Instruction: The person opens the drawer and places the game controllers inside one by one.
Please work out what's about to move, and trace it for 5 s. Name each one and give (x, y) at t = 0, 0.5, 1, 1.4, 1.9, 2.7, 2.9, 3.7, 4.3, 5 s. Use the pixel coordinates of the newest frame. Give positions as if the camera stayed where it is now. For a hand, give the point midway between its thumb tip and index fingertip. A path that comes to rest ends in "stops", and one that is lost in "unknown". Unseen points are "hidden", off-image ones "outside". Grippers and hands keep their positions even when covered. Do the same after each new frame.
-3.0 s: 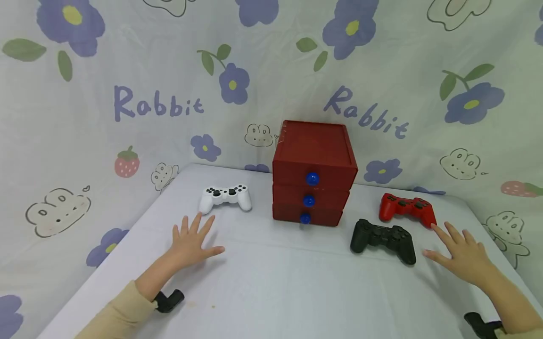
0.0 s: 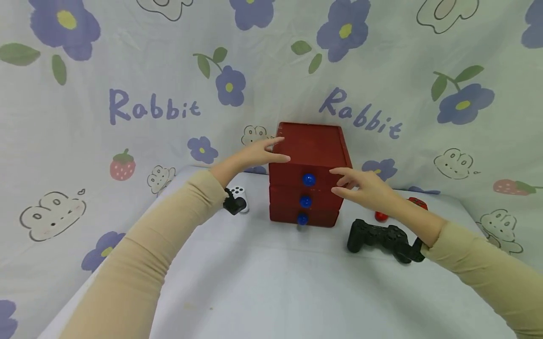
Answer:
red drawer with blue knob: (311, 176) (311, 176) (311, 176) (310, 176) (310, 175) (310, 182) (310, 184) (311, 195) (311, 201) (310, 211)
right hand: (324, 182) (302, 182) (297, 177) (293, 181) (293, 182) (293, 191) (293, 194) (293, 205) (293, 214) (291, 225)

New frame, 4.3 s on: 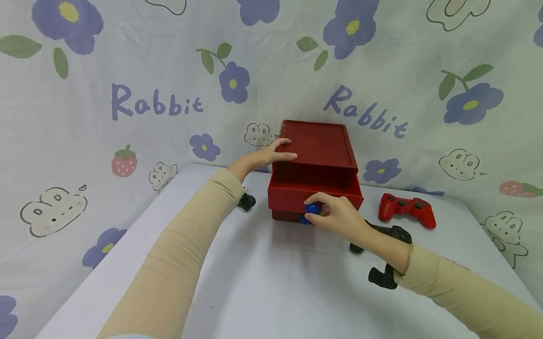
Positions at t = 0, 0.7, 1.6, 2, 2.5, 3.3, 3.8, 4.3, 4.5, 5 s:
red drawer with blue knob: (315, 201) (314, 210) (314, 223) stops
right hand: (298, 214) (296, 224) (296, 239) (296, 244) (296, 243) (389, 195) (389, 211) (376, 228) (373, 231) (371, 238)

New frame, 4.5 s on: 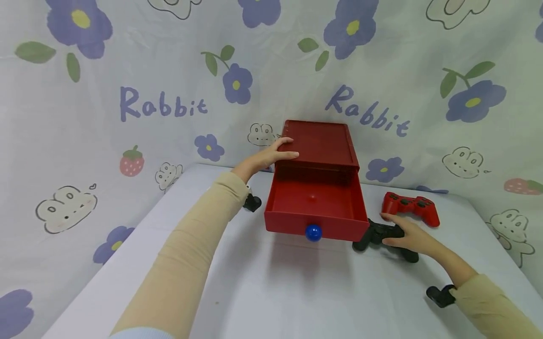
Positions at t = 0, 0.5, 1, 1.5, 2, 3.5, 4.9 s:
black game controller: (386, 236) (386, 237) (388, 235) (400, 214) (408, 197) (369, 161) (317, 176)
right hand: (375, 229) (373, 236) (377, 234) (387, 214) (396, 195) (356, 158) (306, 176)

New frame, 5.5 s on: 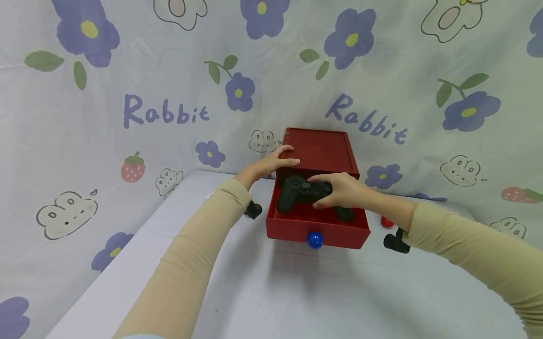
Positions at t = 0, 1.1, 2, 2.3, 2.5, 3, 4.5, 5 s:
red drawer with blue knob: (317, 232) (317, 232) (317, 232) (317, 232) (317, 232) (318, 230) (319, 208) (320, 197)
right hand: (303, 193) (304, 201) (326, 197) (326, 220) (318, 236) (300, 247) (301, 219) (303, 206)

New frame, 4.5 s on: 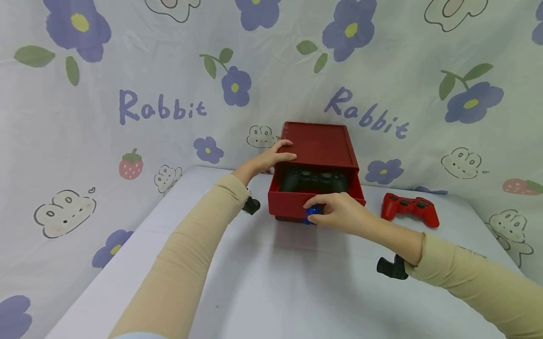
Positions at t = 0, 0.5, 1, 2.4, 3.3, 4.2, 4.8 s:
red drawer with blue knob: (316, 205) (318, 194) (316, 180) stops
red drawer with blue knob: hidden hidden (312, 198) (312, 198) (312, 198) (312, 201) (312, 213)
right hand: (298, 217) (300, 203) (299, 186) (304, 193) (300, 203) (297, 208) (296, 222)

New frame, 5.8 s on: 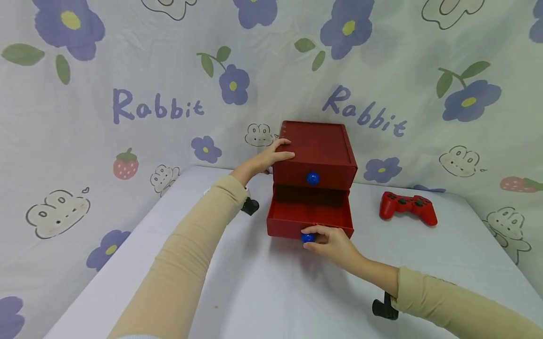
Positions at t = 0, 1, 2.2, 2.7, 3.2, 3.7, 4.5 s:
red drawer with blue knob: (310, 230) (308, 244) stops
right hand: (294, 243) (292, 256) (329, 227) (378, 172) (399, 170) (400, 188) (399, 204)

